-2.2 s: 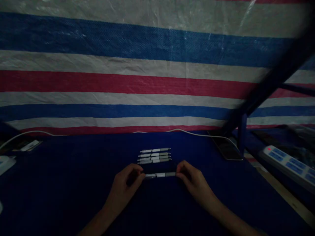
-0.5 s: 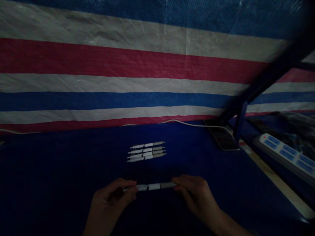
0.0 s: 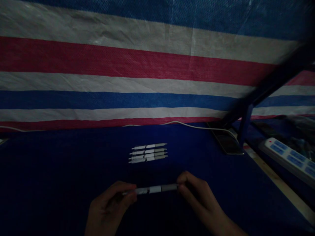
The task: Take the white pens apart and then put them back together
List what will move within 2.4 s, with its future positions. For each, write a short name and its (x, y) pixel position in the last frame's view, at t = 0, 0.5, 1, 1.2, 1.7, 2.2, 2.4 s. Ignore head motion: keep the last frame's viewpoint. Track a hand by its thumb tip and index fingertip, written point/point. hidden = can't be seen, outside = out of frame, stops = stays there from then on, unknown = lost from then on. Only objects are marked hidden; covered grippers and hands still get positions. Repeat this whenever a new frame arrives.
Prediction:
white pen barrel: (149, 190) (148, 190) (147, 187) (146, 184) (145, 183) (142, 181) (141, 179)
gray pen grip: (169, 187) (167, 187) (166, 184) (164, 182) (162, 180) (160, 176) (159, 174)
small metal pen tip: (178, 186) (177, 186) (180, 182) (184, 175) (170, 167) hidden hidden
left hand: (133, 193)/(134, 188) (132, 193)/(133, 188) (131, 190)/(131, 184) (131, 185)/(130, 181) (129, 185)/(128, 181) (127, 185)/(126, 181) (126, 183)/(125, 179)
right hand: (179, 184)/(181, 196) (179, 181)/(183, 196) (177, 182)/(179, 182) (183, 178)/(184, 177) (178, 166)/(172, 161) (171, 174)/(159, 170) (172, 172)/(165, 174)

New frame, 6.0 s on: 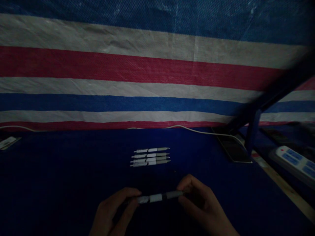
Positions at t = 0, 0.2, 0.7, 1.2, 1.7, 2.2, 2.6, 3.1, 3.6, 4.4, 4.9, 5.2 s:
white pen barrel: (151, 199) (151, 198) (150, 197) (145, 190) (142, 197) (143, 184) (143, 183) (143, 181) stops
white pen barrel: (148, 163) (148, 163) (148, 163) (148, 163) (148, 163) (148, 163) (148, 163) (148, 163) (148, 163) (148, 166) (156, 196) (155, 199)
gray pen grip: (174, 194) (177, 193) (187, 188) (191, 178) (195, 170) (181, 176) (179, 179) stops
gray pen grip: (162, 162) (162, 162) (162, 162) (162, 162) (162, 162) (162, 162) (162, 162) (162, 162) (162, 162) (162, 164) (175, 195) (174, 196)
right hand: (177, 195)/(179, 194) (181, 195)/(182, 195) (194, 186)/(192, 185) (200, 175)/(197, 174) (196, 173)/(196, 173) (188, 178)/(185, 175) (189, 180)/(183, 177) (190, 182)/(182, 174) (191, 176)/(184, 171) (194, 172)/(188, 171) (184, 191)/(182, 207) (184, 195)/(183, 210)

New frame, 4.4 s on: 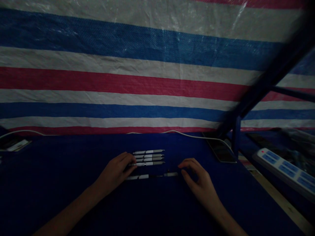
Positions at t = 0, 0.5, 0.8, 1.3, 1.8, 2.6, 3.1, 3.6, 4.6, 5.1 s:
white pen barrel: (145, 164) (151, 188) (150, 192) (150, 194) (148, 190) (147, 187) (148, 189) (149, 190) (151, 198) (149, 204)
gray pen grip: (157, 163) (167, 188) (167, 190) (167, 193) (165, 189) (163, 184) (164, 186) (166, 188) (167, 196) (167, 205)
small metal pen tip: hidden hidden hidden (175, 191) (173, 186) (177, 179) (176, 166) (169, 169) stops
left hand: (137, 164)/(136, 164) (138, 189)/(141, 185) (138, 194)/(142, 193) (137, 194)/(141, 194) (135, 192)/(139, 189) (135, 191)/(138, 190) (135, 193)/(138, 192) (137, 194)/(140, 194) (137, 201)/(141, 199) unknown
right hand: (184, 169)/(179, 168) (175, 184)/(173, 198) (176, 189)/(175, 202) (173, 187)/(174, 197) (170, 188)/(173, 192) (176, 180)/(176, 180) (178, 166)/(176, 166) (174, 169)/(169, 168) (167, 193)/(169, 210) (168, 204)/(163, 209)

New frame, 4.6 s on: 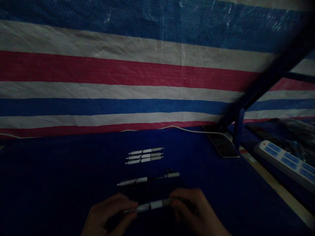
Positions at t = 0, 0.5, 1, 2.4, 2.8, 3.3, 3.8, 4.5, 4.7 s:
white pen barrel: (150, 206) (148, 212) (146, 215) (150, 206) (149, 216) (142, 205) (137, 191) (137, 186) (136, 187)
gray pen grip: (168, 201) (168, 211) (166, 214) (170, 199) (176, 203) (190, 186) (174, 183) (173, 180) (172, 182)
right hand: (169, 198)/(171, 216) (170, 212)/(165, 216) (172, 214)/(164, 210) (172, 196)/(175, 202) (181, 200)/(180, 206) (198, 182)/(194, 182) (185, 182)/(180, 182) (183, 181)/(177, 178) (184, 178)/(179, 177)

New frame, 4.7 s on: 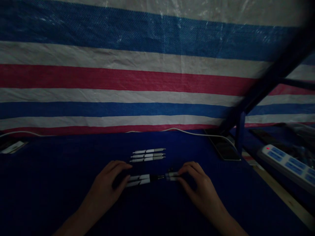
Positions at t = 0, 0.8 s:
left hand: (128, 174)/(132, 167) (130, 161)/(131, 160)
right hand: (184, 176)/(179, 175) (187, 171)/(184, 171)

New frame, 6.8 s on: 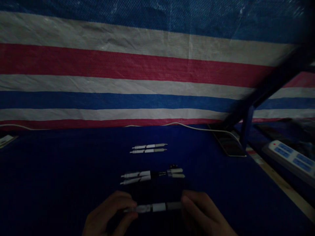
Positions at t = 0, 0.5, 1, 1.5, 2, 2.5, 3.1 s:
white pen barrel: (152, 208) (150, 205) (148, 202) (150, 205) (147, 201) (141, 191) (141, 186)
gray pen grip: (174, 206) (175, 202) (177, 197) (176, 199) (191, 189) (182, 178) (178, 181)
right hand: (181, 194)/(186, 221) (178, 203)/(180, 206) (181, 197)/(183, 198) (184, 198)/(182, 198) (199, 188)/(197, 186) (189, 181)/(187, 178) (188, 183)/(183, 179)

